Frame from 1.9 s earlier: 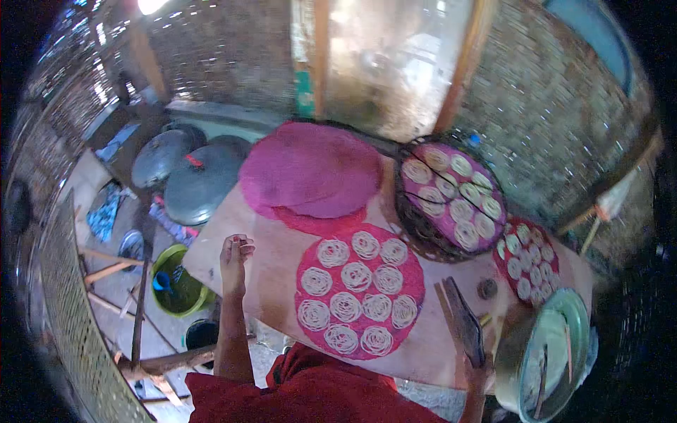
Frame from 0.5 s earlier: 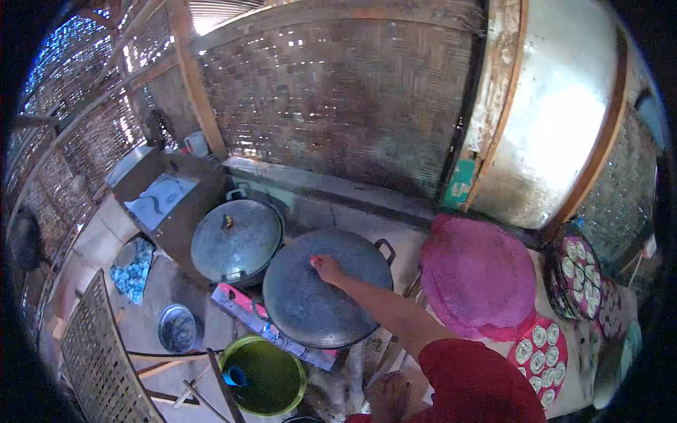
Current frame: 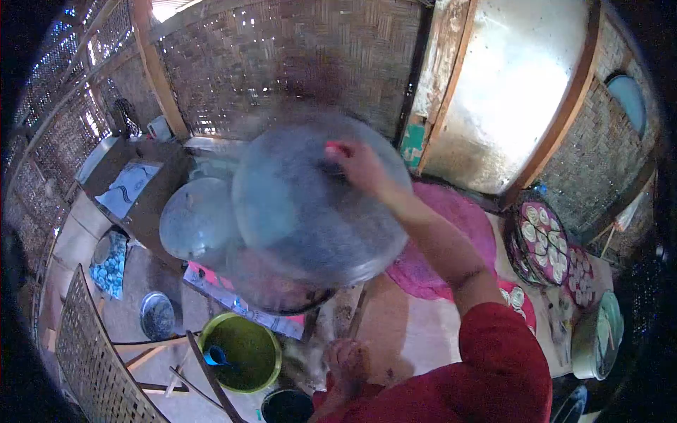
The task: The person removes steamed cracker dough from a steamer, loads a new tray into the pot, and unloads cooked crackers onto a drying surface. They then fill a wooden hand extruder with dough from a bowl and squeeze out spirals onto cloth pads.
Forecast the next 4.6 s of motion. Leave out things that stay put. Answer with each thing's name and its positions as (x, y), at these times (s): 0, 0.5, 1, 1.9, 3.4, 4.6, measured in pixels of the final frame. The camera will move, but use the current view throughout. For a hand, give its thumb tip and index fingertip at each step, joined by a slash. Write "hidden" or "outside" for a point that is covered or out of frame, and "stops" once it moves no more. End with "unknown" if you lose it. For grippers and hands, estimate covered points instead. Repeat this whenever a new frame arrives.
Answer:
large metal pot lid with red handle: (317, 199) (429, 232) (436, 238) (438, 188) stops
steamer basket with blue cord handle: hidden (294, 278) (285, 272) (279, 273) hidden hidden
left hand: (359, 351)/(355, 345) (357, 350)/(355, 344) (273, 290)/(270, 280) (224, 250)/(229, 251) unknown
right hand: (329, 151)/(331, 148) (453, 190)/(451, 195) (433, 186)/(439, 181) (299, 215)/(295, 215) unknown

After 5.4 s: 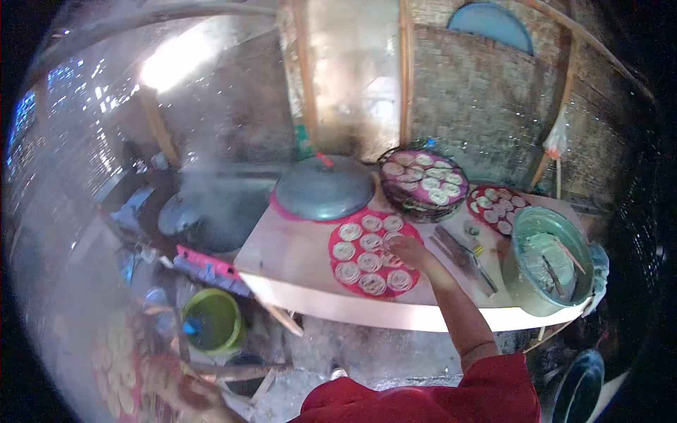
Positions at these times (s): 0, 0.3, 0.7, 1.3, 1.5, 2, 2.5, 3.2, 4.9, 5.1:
black-corded steamer tray with dough spirals: (424, 182) (424, 182) (424, 182) (423, 180) (425, 176) (422, 179) (422, 164) (292, 155) (237, 234) (237, 238)
left hand: (180, 380)/(165, 369) (322, 204)/(324, 194) (408, 179)/(406, 175) (418, 169)/(415, 167) (407, 139)/(402, 134) (384, 121)/(375, 119) (387, 99)/(382, 99) (215, 69)/(219, 65) (214, 221)/(215, 219) (214, 272)/(211, 271)
right hand: (387, 247)/(383, 248) (429, 211)/(430, 214) (438, 176)/(439, 175) (432, 171)/(432, 170) (430, 174)/(431, 172) (432, 173)/(435, 173) (478, 106)/(478, 110) (354, 32)/(345, 42) (231, 182)/(231, 180) (302, 156)/(306, 153)

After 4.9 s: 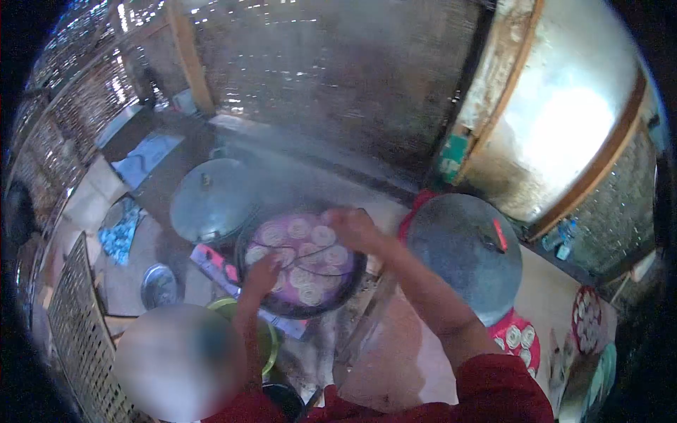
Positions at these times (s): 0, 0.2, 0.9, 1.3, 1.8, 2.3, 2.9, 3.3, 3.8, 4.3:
large metal pot lid with red handle: (463, 257) (461, 261) (400, 214) (298, 242) (295, 256) stops
left hand: (281, 271)/(280, 262) (261, 321)/(256, 315) (294, 383)/(293, 385) (299, 392)/(297, 394) (303, 408)/(302, 407) (301, 403)/(299, 401) (305, 403)/(303, 402) (318, 397)/(315, 396) outside outside
right hand: (340, 228)/(337, 217) (476, 213)/(480, 207) (410, 178)/(418, 177) (288, 202)/(299, 199) (279, 224)/(286, 225) (280, 225)/(287, 222) (284, 232)/(290, 221) (317, 364)/(308, 350) outside unknown

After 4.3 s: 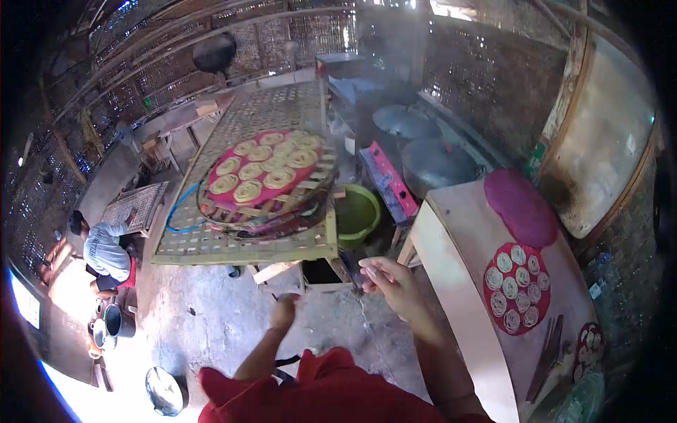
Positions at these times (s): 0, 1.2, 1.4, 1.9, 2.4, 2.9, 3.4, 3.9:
light round bamboo lattice tray: (269, 176) (261, 129) (262, 99) (320, 104) (475, 203) (439, 194) (425, 195) (425, 195)
red cloth pad with dough spirals: (263, 167) (268, 120) (269, 95) (270, 109) stops
small pink spacer cup: hidden (210, 203) (210, 203) (210, 203) (210, 203) (210, 203) (215, 215) (209, 166)
small orange spacer cup: hidden hidden hidden (322, 175) (322, 175) (322, 175) (328, 164) (247, 142)
left hand: (296, 303)/(301, 300) (172, 157)/(172, 150) (175, 159)/(176, 153) (183, 164)/(186, 159) (194, 164)/(198, 159) (205, 194)/(204, 175) (203, 212)/(208, 188) (194, 154)/(200, 153)
right hand: (371, 267)/(364, 262) (290, 110)/(291, 106) (286, 102)/(289, 94) (357, 106)/(356, 105) (475, 244)/(478, 240) (418, 199)/(433, 191) (305, 165)/(311, 156) (233, 147)/(235, 140)

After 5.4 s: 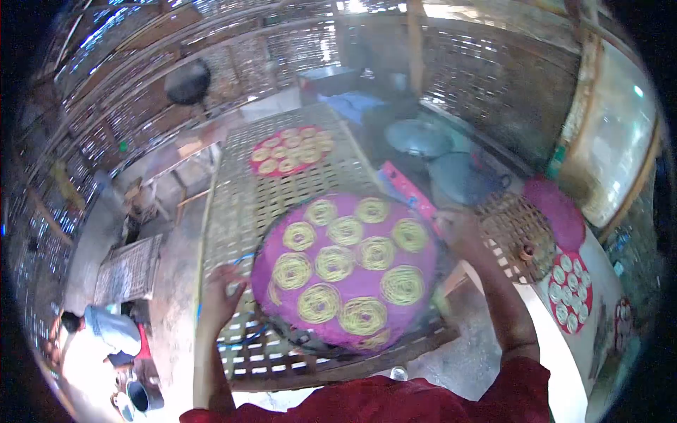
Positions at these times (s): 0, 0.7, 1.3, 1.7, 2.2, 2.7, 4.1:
purple cloth pad with dough spirals: (344, 269) (355, 265) (319, 214) (261, 182) stops
dark round bamboo lattice tray: hidden (319, 278) (319, 278) (319, 278) (324, 275) (348, 257) (516, 237)
left hand: (245, 285)/(243, 280) (257, 270)/(253, 257) (202, 178)/(200, 179) (158, 173)/(153, 164) (217, 280)/(219, 272) (221, 262)/(222, 260) (282, 251)/(279, 226)
right hand: (441, 222)/(441, 214) (424, 201)/(426, 196) (367, 123)/(371, 126) (331, 181)/(334, 175) (366, 250)/(347, 237) (398, 231)/(374, 216) (418, 306)/(400, 291)

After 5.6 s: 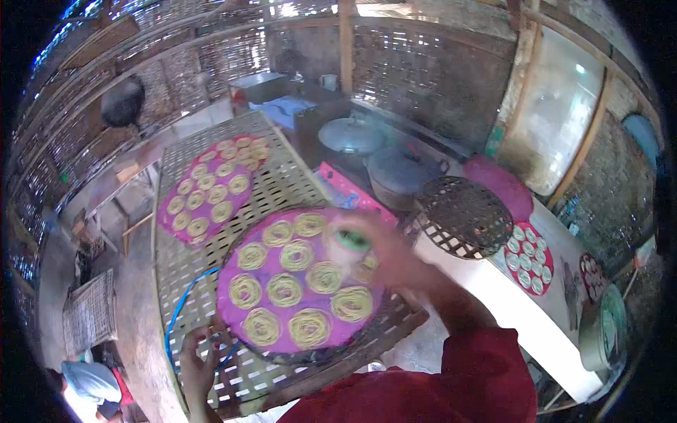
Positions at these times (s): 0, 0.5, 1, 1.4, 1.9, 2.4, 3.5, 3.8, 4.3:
purple cloth pad with dough spirals: (299, 280) (299, 280) (299, 280) (306, 278) (303, 278) (304, 276) (288, 248) (230, 167) (224, 189)
small green spacer cup: (352, 240) (447, 221) (478, 214) stops
small pink spacer cup: (345, 247) (440, 229) (477, 220) stops
left hand: (215, 349)/(206, 333) (229, 332)/(224, 321) (231, 321)/(227, 304) (236, 321)/(218, 304) (237, 318)/(232, 319) (237, 310)/(239, 304) (213, 269)/(199, 247) (148, 187)/(136, 178) (157, 318)/(151, 307)
right hand: (353, 269)/(346, 228) (470, 218)/(476, 207) (349, 211)/(346, 208) (328, 209)/(326, 211) (322, 209)/(320, 206) (328, 206)/(325, 203) (322, 166)/(322, 160) (288, 115)/(296, 103) (324, 262)/(296, 254)

